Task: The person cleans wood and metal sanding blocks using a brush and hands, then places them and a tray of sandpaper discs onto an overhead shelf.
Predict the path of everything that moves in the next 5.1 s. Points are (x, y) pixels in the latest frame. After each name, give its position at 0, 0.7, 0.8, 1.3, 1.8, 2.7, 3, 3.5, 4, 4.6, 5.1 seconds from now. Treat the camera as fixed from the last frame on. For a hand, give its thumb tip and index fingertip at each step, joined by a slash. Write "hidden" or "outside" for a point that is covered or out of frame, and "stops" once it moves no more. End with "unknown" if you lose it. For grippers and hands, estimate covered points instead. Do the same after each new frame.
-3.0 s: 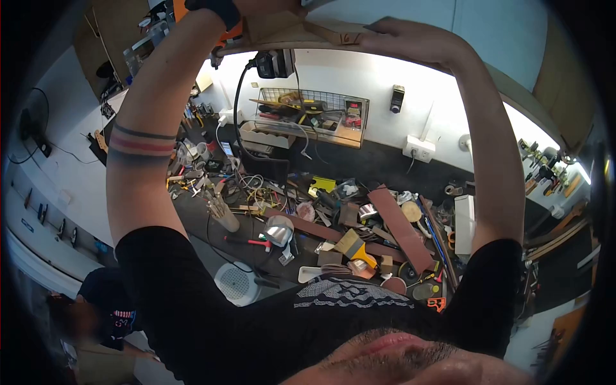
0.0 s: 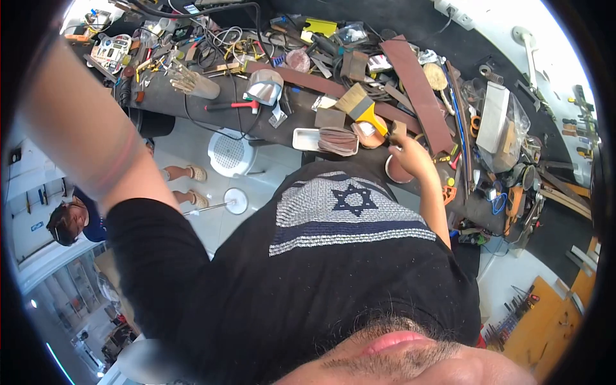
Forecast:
white tray of sandpaper discs: (325, 141) (323, 140) (325, 140) (334, 141) (333, 140) (337, 149) (334, 147) (341, 153) (341, 153) (339, 148) (341, 148)
stack of round sandpaper discs: (397, 170) (397, 170) (397, 170) (397, 170) (397, 170) (402, 165) (402, 170) (361, 127) (319, 139) stops
right hand: (392, 151)/(394, 140) (338, 155)/(336, 124) (340, 153)/(337, 128) (357, 152)/(356, 130) (364, 158)/(370, 127) (394, 168)/(422, 171) (398, 175)/(411, 172) (357, 140)/(377, 115) (366, 173)/(373, 148) (350, 165)/(361, 146) (349, 165)/(361, 144)

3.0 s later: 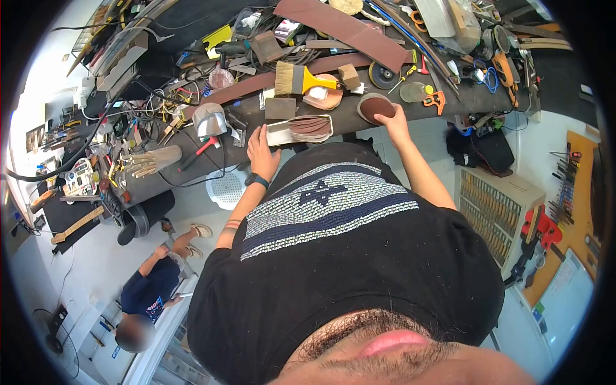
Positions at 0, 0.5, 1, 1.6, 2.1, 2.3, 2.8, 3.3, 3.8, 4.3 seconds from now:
white tray of sandpaper discs: (299, 130) (304, 133) (304, 133) (301, 130) (304, 127) (303, 128) (306, 130) (559, 105) hidden hidden
stack of round sandpaper discs: (375, 108) (294, 103) (278, 134) (278, 132) (277, 132) (277, 132) (276, 132) hidden hidden hidden
left hand: (278, 150)/(265, 125) (299, 120)/(271, 82) (267, 140)/(271, 126) (272, 141)/(267, 130) (280, 131)/(281, 124) (282, 136)/(279, 120) (274, 150)/(268, 123) unknown
right hand: (374, 115)/(386, 104) (300, 117)/(302, 81) (342, 134)/(333, 107) (324, 136)/(321, 112) (324, 136)/(321, 110) (325, 136)/(321, 111) (332, 136)/(327, 112) (547, 180)/(592, 175) unknown

